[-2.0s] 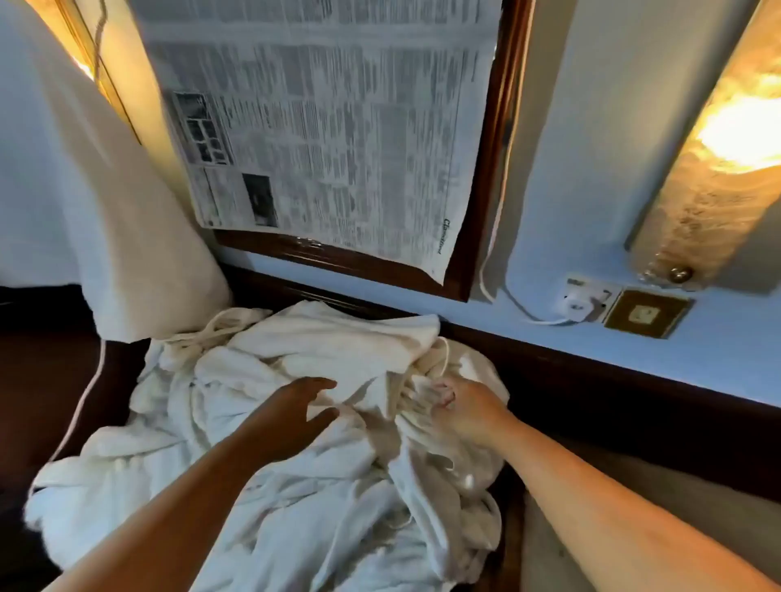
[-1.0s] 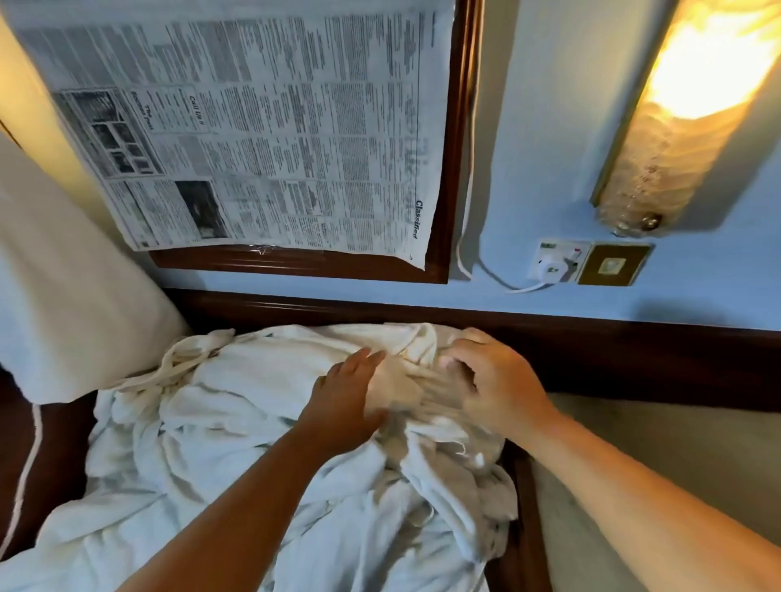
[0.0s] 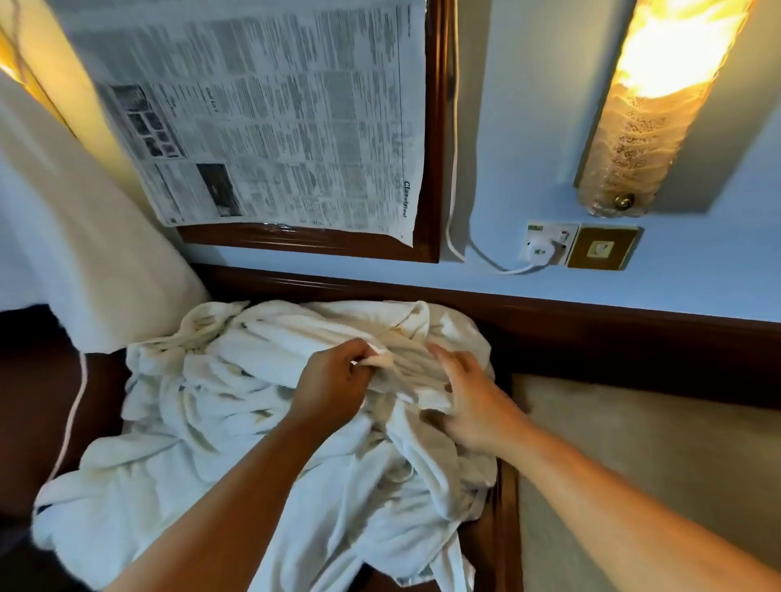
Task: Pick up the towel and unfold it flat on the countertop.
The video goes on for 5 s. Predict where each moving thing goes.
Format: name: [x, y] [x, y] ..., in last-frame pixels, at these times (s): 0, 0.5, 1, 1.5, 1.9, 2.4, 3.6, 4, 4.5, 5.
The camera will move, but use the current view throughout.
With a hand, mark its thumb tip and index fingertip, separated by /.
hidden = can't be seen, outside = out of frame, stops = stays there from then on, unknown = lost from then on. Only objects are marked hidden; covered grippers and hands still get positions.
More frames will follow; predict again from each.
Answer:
white towel: [388, 372] [492, 348] outside outside outside outside hidden outside outside outside
left hand: [370, 362]/[376, 367] [395, 393]/[376, 326] outside outside/[662, 561] outside outside unknown
right hand: [419, 413]/[426, 345] [588, 339]/[587, 323] outside outside outside outside unknown

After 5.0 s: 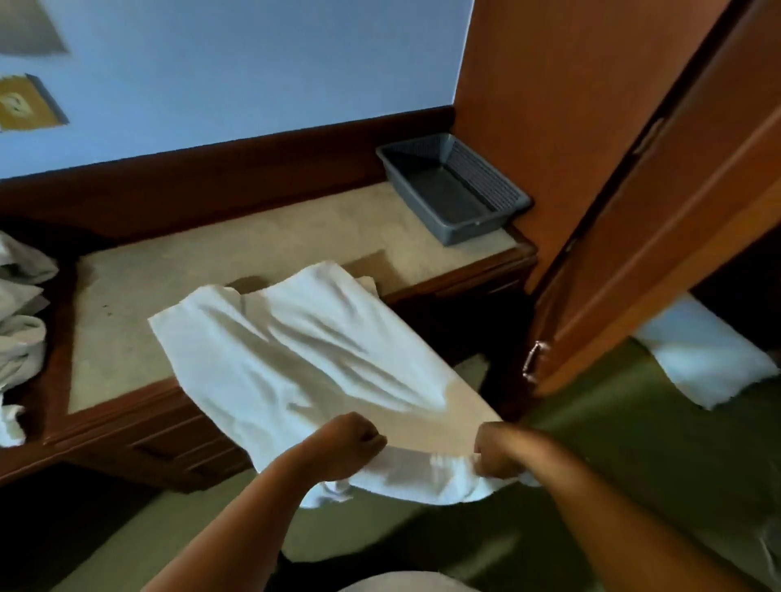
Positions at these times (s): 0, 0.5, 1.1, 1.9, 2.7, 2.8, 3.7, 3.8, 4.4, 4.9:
white towel: [336, 372] [412, 473] [274, 374] [207, 340] [202, 318] [206, 318] [196, 276] [202, 283] [279, 282] [280, 280]
left hand: [380, 437]/[355, 458] [313, 430]/[343, 431] [219, 322]/[236, 324] [114, 250]/[108, 287] [187, 227]/[196, 244] [188, 207]/[196, 231] outside outside [268, 224]/[270, 242] [230, 153]/[248, 169]
right hand: [472, 463]/[485, 461] [433, 407]/[459, 433] [349, 319]/[341, 311] [365, 281]/[358, 277] [221, 221]/[222, 212] [222, 223]/[234, 226] [300, 284]/[326, 307] [342, 280]/[365, 313] [282, 159]/[281, 186] [330, 283]/[334, 294]

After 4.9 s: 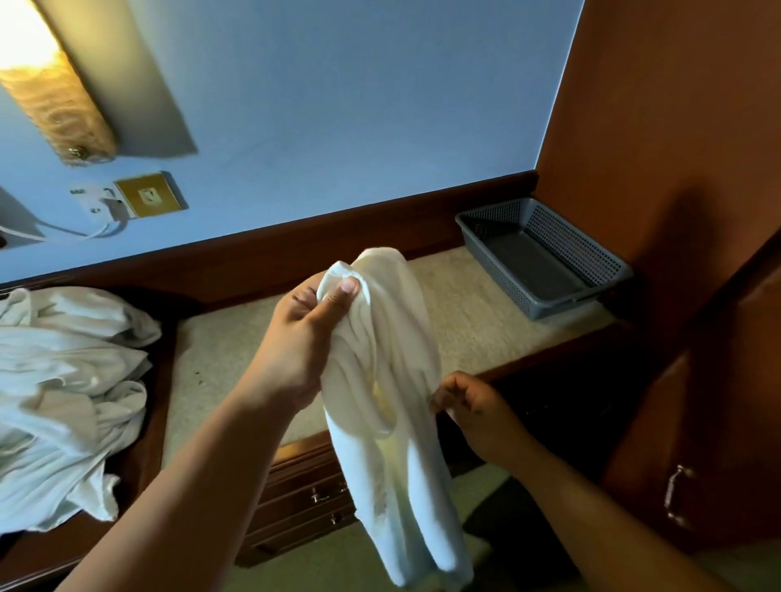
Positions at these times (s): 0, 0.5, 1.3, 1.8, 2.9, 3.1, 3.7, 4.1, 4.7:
white towel: [388, 403] [360, 406] [420, 424] [391, 431] [383, 471] [386, 473] [345, 443] [357, 443] [371, 464]
left hand: [354, 280]/[369, 292] [352, 286]/[363, 299] [384, 328]/[390, 345] [332, 325]/[334, 337] [377, 408]/[376, 335] [389, 388]/[381, 396] [296, 347]/[303, 359] [330, 354]/[334, 362] [343, 340]/[351, 342]
right hand: [432, 393]/[437, 407] [397, 383]/[395, 377] [405, 340]/[412, 327] [477, 398]/[481, 398] [399, 363]/[413, 384] [366, 369]/[373, 366] [474, 390]/[474, 389] [441, 363]/[439, 354] [441, 356]/[428, 356]

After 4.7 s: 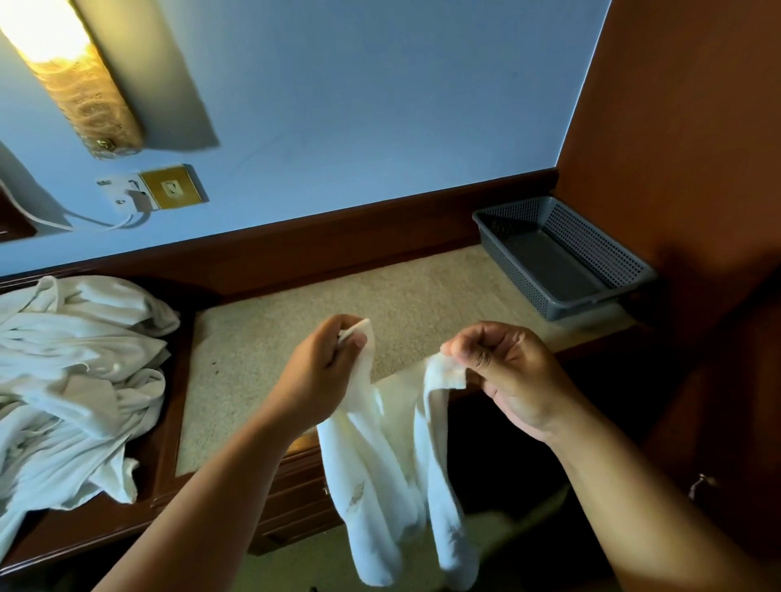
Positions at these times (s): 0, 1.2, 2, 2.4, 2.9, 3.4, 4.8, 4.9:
white towel: [390, 458] [420, 455] [420, 459] [415, 478] [410, 501] [429, 491] [358, 494] [346, 497]
left hand: [363, 334]/[370, 336] [404, 356]/[431, 347] [402, 380]/[370, 357] [415, 389]/[377, 374] [425, 399]/[380, 395] [437, 415]/[423, 419] [297, 437]/[294, 459] [323, 432]/[313, 454]
right hand: [466, 352]/[451, 352] [427, 349]/[440, 352] [433, 357]/[446, 355] [446, 365]/[437, 331] [443, 386]/[434, 381] [440, 349]/[431, 352] [394, 436]/[403, 408] [365, 475]/[356, 393]

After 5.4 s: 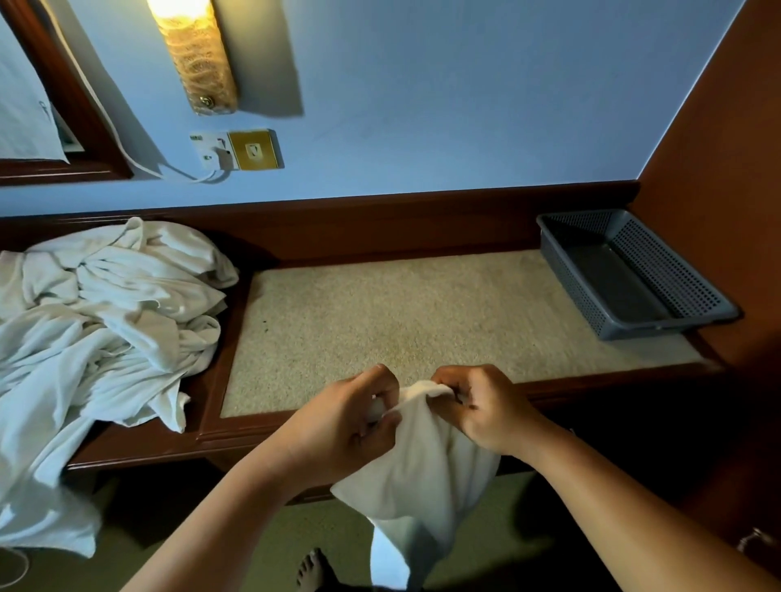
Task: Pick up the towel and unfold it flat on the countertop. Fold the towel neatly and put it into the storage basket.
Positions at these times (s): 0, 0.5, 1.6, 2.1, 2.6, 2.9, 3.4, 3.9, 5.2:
white towel: [415, 470] [468, 441] [365, 337] [394, 272] [400, 283] [388, 314] [381, 308] [418, 305] [422, 315]
left hand: [396, 415]/[389, 408] [424, 424]/[418, 415] [191, 281]/[196, 262] [250, 219]/[253, 202] [280, 242]/[268, 244] [336, 253]/[309, 250] [440, 304]/[441, 298] [490, 378]/[509, 362] [472, 378]/[502, 366]
right hand: [426, 394]/[436, 408] [481, 371]/[491, 386] [493, 248]/[501, 252] [502, 197]/[507, 197] [482, 239]/[486, 240] [473, 257]/[491, 256] [508, 332]/[516, 337] [526, 401]/[544, 393] [567, 435]/[556, 453]

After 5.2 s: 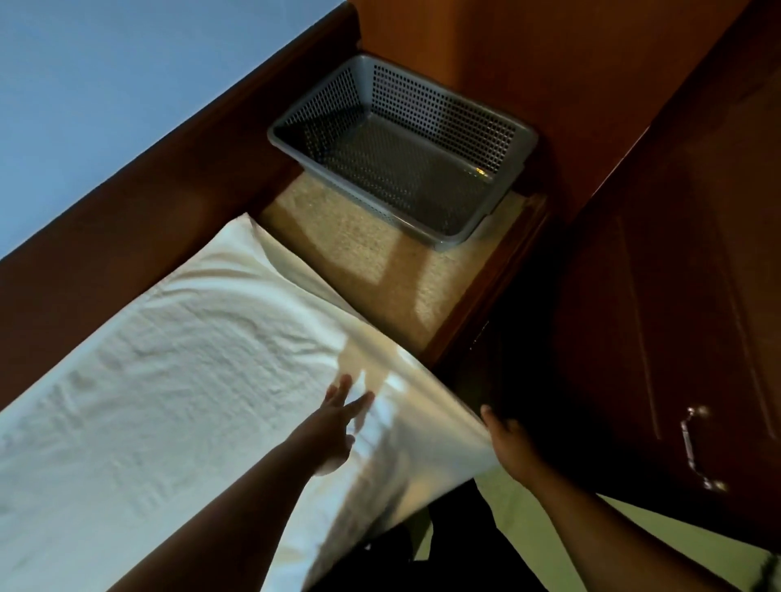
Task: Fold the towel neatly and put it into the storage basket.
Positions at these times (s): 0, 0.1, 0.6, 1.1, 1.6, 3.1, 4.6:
white towel: [226, 421] [225, 422] [236, 415] [236, 415] [237, 413] [194, 448] [202, 462]
left hand: [350, 432]/[370, 385] [350, 432]/[369, 384] [352, 437]/[370, 389] [352, 438]/[370, 388] [352, 434]/[371, 387] [267, 420]/[256, 392] [319, 483]/[309, 450]
right hand: [480, 410]/[481, 430] [478, 412]/[481, 424] [478, 422]/[487, 406] [498, 422]/[498, 414] [511, 405]/[505, 397] [304, 278]/[337, 283] [409, 342]/[414, 327]

